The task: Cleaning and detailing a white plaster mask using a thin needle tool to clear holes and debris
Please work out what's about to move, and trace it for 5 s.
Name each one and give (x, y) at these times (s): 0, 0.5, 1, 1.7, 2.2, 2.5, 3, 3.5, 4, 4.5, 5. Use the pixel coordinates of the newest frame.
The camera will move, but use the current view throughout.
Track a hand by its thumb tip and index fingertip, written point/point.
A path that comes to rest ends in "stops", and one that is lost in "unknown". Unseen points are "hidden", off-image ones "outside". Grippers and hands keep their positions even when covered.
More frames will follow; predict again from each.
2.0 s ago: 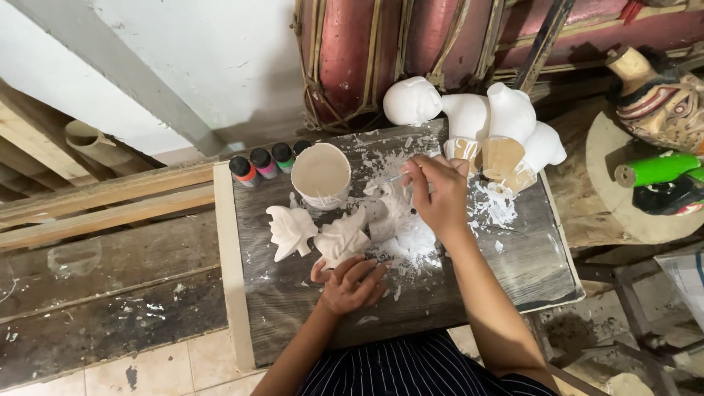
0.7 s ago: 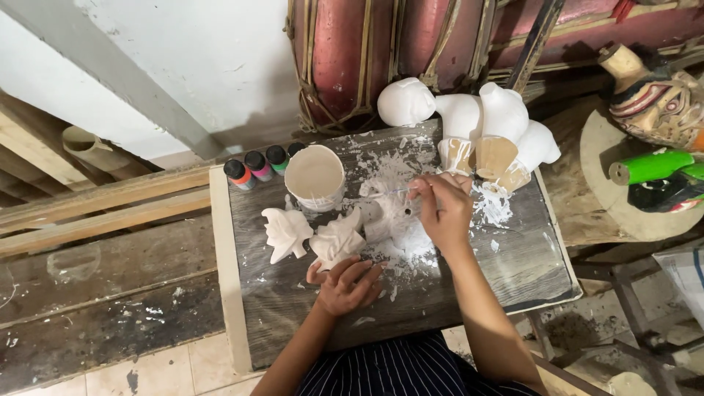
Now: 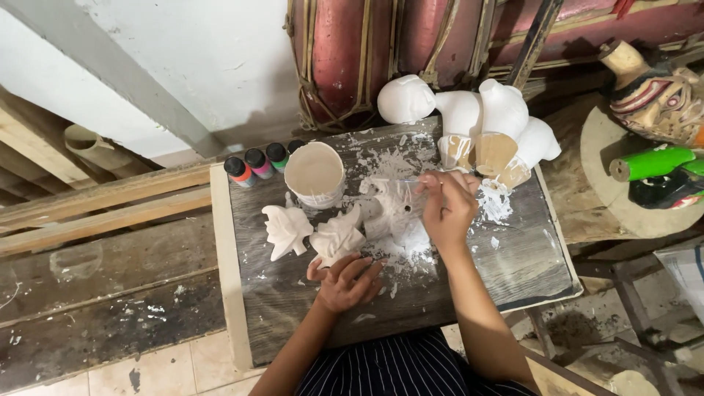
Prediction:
thin white-tipped detailing tool: (411, 181) (414, 176) (416, 176) (441, 183) (454, 190) (455, 191) (469, 181) (471, 181) (495, 196) (504, 198) (499, 204)
left hand: (372, 268)/(379, 258) (370, 269)/(380, 258) (376, 271)/(383, 261) (373, 267)/(380, 262) (372, 264)/(377, 258) (381, 261)/(377, 249) (375, 254)/(375, 244) (375, 254)/(372, 244) (394, 259)/(381, 252) (434, 254)/(430, 243) (433, 255)/(428, 245)
right hand: (434, 175)/(420, 181) (437, 161)/(424, 175) (438, 163)/(425, 177) (466, 165)/(448, 181) (483, 175)/(464, 188) (475, 173)/(461, 186) (497, 166)/(483, 179) (491, 164)/(478, 178) (523, 186)/(508, 196) (534, 188)/(517, 198) (528, 195)/(514, 203)

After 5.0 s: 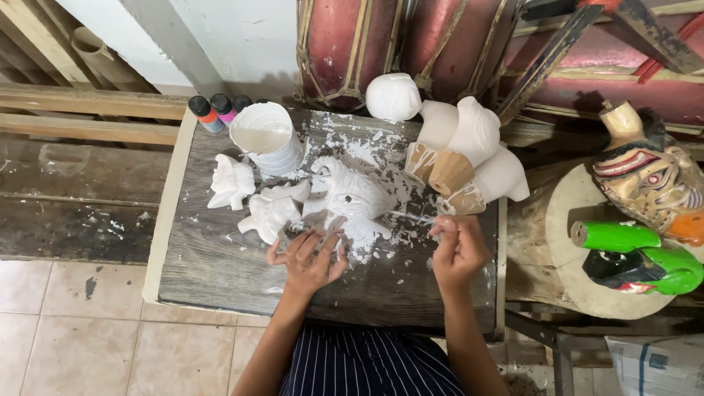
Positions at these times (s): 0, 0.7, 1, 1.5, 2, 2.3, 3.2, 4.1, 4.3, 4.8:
thin white-tipped detailing tool: (422, 218) (426, 204) (422, 198) (423, 200) (427, 203) (421, 208) (399, 205) (368, 191) (368, 179) (364, 168)
left hand: (343, 247)/(341, 236) (345, 245)/(342, 235) (343, 244)/(342, 234) (343, 244)/(341, 234) (343, 243)/(341, 234) (344, 242)/(344, 234) (285, 242)/(278, 228) (265, 233)/(267, 234) stops
right hand: (452, 218)/(437, 223) (455, 203)/(439, 208) (443, 194)/(430, 201) (446, 195)/(432, 203) (453, 198)/(437, 205) (444, 203)/(429, 212) (447, 216)/(423, 213) (403, 192)/(384, 195) (405, 178)/(384, 185) (400, 160)/(381, 169)

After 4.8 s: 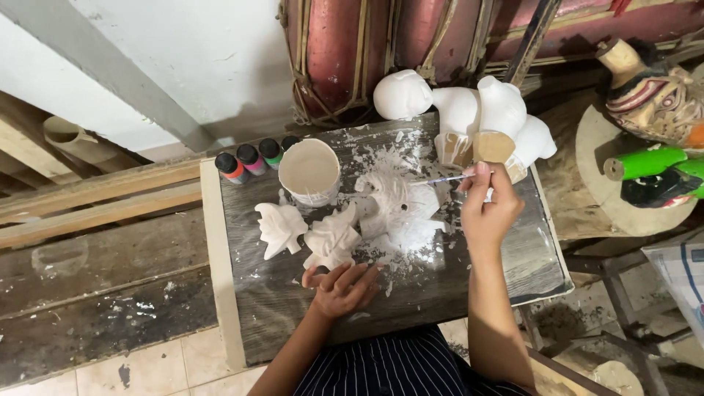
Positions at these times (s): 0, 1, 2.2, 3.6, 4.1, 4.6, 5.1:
thin white-tipped detailing tool: (447, 179) (443, 164) (446, 192) (412, 194) (422, 194) (430, 197) (421, 210)
right hand: (486, 162)/(464, 175) (477, 145)/(456, 158) (459, 179)/(442, 193) (414, 179)/(413, 189) (430, 184)/(424, 190) (441, 183)/(429, 191) (431, 198)/(421, 212)

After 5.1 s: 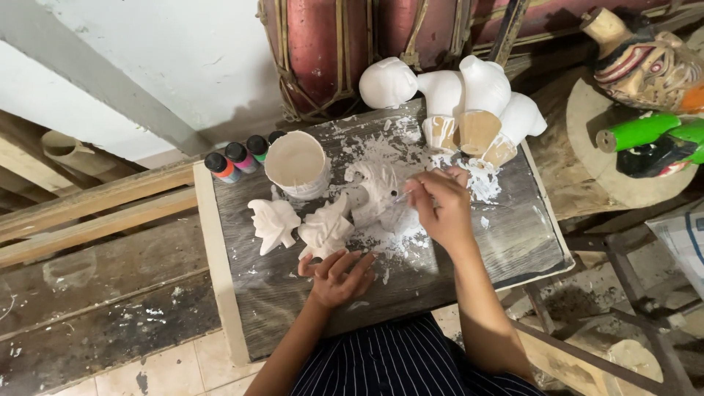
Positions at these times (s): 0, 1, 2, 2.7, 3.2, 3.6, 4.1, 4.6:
thin white-tipped detailing tool: (406, 192) (416, 208) (419, 213) (408, 193) (417, 177) (416, 151) (404, 139) (387, 139)
left hand: (362, 263)/(370, 255) (359, 260)/(368, 258) (359, 260)/(367, 260) (360, 263)/(369, 259) (357, 259)/(364, 262) (356, 260)/(366, 262) (359, 255)/(363, 250) (364, 254)/(358, 240)
right hand: (414, 179)/(406, 194) (431, 204)/(418, 210) (435, 205)/(418, 216) (418, 185)/(408, 192) (429, 161)/(418, 174) (432, 134)/(416, 151) (419, 110)/(409, 134) (392, 110)/(389, 136)

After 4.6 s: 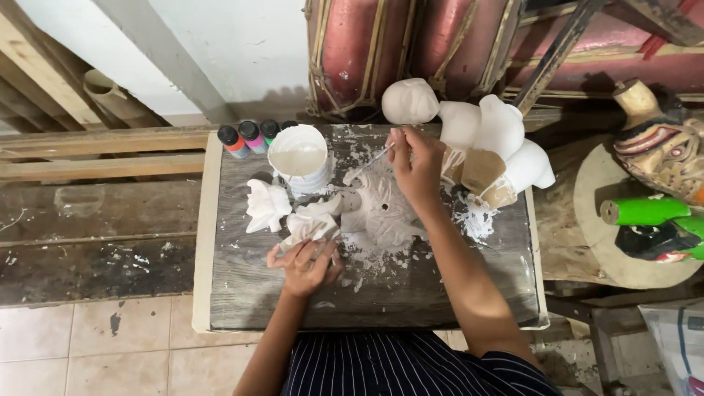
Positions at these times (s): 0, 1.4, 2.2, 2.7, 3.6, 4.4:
thin white-tipped detailing tool: (384, 153) (430, 174) (428, 173) (417, 164) (408, 179) (436, 213)
left hand: (337, 256)/(335, 242) (355, 254)/(350, 245) (357, 254)/(353, 243) (355, 253)/(352, 243) (352, 256)/(351, 244) (354, 256)/(357, 246)
right hand: (395, 128)/(387, 150) (458, 153)/(445, 167) (456, 157)/(442, 168) (440, 139)/(429, 158) (424, 154)/(418, 171) (473, 204)/(452, 215)

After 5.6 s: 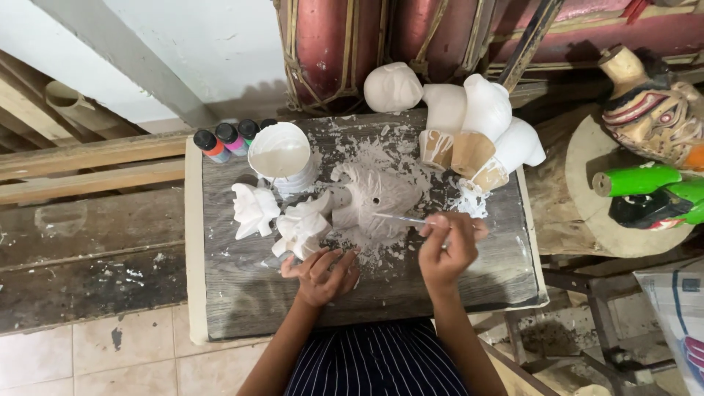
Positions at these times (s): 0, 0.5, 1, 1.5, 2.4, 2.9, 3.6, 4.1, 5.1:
thin white-tipped detailing tool: (411, 219) (406, 221) (410, 223) (440, 225) (438, 226) (430, 226) (431, 217) (417, 216) (426, 212)
right hand: (443, 217)/(427, 225) (431, 222)/(419, 226) (438, 223)/(422, 229) (482, 227)/(457, 232) (475, 220)/(452, 232) (468, 223)/(446, 229) (472, 214)/(452, 225) (439, 208)/(427, 221) (463, 206)/(446, 213)

